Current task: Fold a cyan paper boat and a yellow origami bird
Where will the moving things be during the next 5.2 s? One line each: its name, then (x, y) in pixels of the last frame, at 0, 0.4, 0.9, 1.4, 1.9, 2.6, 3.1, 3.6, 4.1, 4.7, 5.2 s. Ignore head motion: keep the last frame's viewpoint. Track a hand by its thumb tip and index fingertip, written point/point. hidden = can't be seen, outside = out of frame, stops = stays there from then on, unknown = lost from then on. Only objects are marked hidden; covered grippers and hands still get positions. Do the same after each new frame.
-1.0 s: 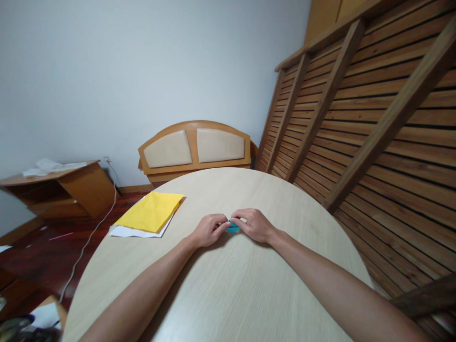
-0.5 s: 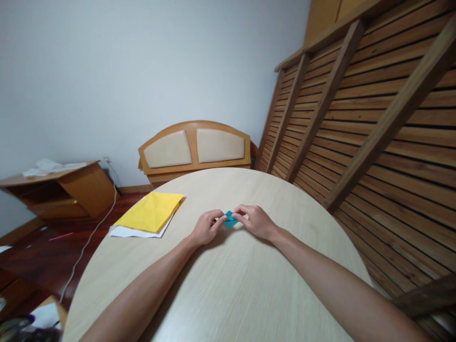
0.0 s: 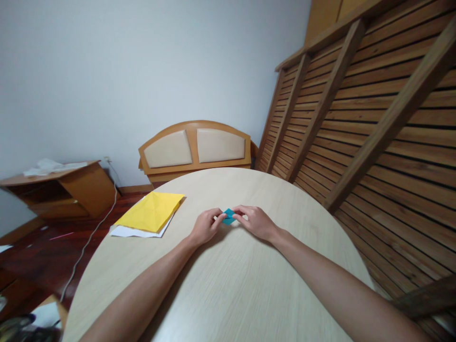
cyan paper boat: (229, 217) (229, 216) (229, 216) (228, 214) (229, 216) (232, 221) (231, 225) (231, 226) (229, 220) (230, 221) (230, 217)
right hand: (233, 216)/(229, 215) (234, 215)/(231, 214) (234, 217)/(232, 214) (235, 217)/(230, 214) (235, 221)/(233, 218) (234, 226)/(231, 220) (232, 224)/(231, 224) (231, 222)/(230, 223) (233, 227)/(234, 225) (233, 228)/(233, 224) (233, 221)/(233, 221)

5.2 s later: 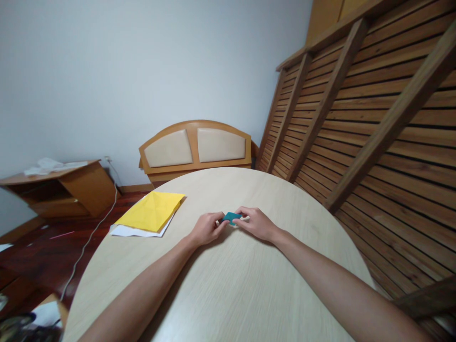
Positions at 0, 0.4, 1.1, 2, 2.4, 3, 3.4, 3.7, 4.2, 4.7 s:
left hand: (229, 222)/(224, 228) (229, 219)/(226, 225) (228, 218)/(230, 220) stops

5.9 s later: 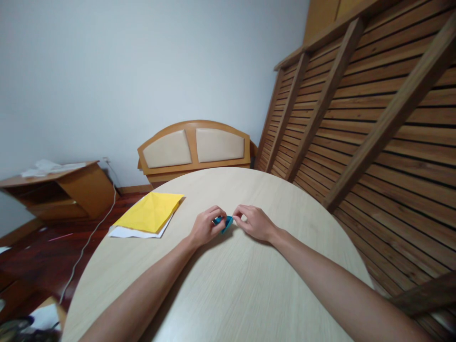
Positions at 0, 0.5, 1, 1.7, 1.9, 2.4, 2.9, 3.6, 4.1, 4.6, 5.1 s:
left hand: (225, 219)/(227, 221) (228, 221)/(230, 223) (228, 222)/(231, 223) (228, 220)/(231, 222) (227, 219)/(230, 221) (223, 213)/(226, 214) (222, 214)/(224, 212) (226, 220)/(229, 220) (228, 221)/(233, 219) (226, 222)/(230, 222) (227, 222)/(231, 224)
right hand: (235, 218)/(235, 220) (234, 221)/(231, 222) (235, 222)/(235, 222) (235, 221)/(233, 222) (235, 221)/(233, 222) (236, 221)/(234, 221) (236, 219)/(235, 218) (236, 220)/(234, 219) (235, 221)/(233, 221) (234, 228)/(229, 213) (234, 222)/(233, 224)

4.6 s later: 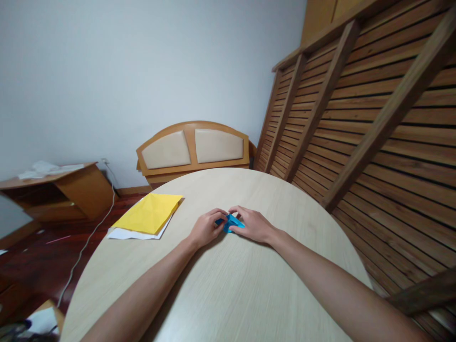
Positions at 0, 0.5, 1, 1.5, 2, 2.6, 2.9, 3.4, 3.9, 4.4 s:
left hand: (224, 223)/(229, 222) (225, 223)/(229, 224) (228, 227)/(232, 227) (228, 230)/(229, 229) (231, 232)/(229, 232) (231, 237)/(230, 239) (229, 233)/(230, 233) (228, 230)/(234, 228) (225, 229)/(226, 226) (223, 225)/(224, 226)
right hand: (232, 229)/(228, 214) (233, 223)/(232, 224) (232, 225)/(233, 227) (235, 233)/(235, 229) (233, 234)/(233, 231) (236, 236)/(233, 234) (238, 229)/(233, 229) (237, 227)/(230, 227) (239, 226)/(234, 226) (241, 222)/(235, 222)

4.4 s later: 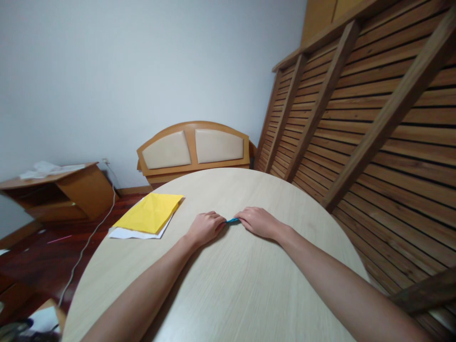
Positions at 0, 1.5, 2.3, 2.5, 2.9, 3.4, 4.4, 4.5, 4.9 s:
right hand: (241, 221)/(235, 221) (237, 220)/(234, 218) (233, 225)/(230, 218) (235, 224)/(232, 217) (237, 224)/(234, 221) (233, 224)/(233, 223) stops

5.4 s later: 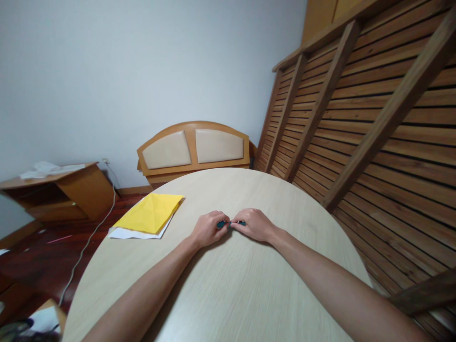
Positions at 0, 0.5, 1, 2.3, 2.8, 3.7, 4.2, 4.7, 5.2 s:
cyan paper boat: (232, 224) (230, 221) (229, 216) (230, 211) (232, 212) (227, 210) (227, 207) (248, 186) (266, 179)
left hand: (228, 225)/(229, 225) (225, 221)/(226, 222) (224, 216)/(223, 211) (222, 215)/(220, 211) (222, 212)/(221, 212) (215, 203)/(217, 211) (213, 205)/(218, 210) (226, 222)/(225, 214) (225, 222)/(224, 213)
right hand: (231, 225)/(230, 226) (237, 221)/(236, 222) (239, 218)/(238, 215) (240, 215)/(240, 211) (240, 217)/(240, 210) (243, 213)/(239, 213) (245, 211)/(241, 211) (259, 192)/(257, 192) (273, 188)/(273, 186)

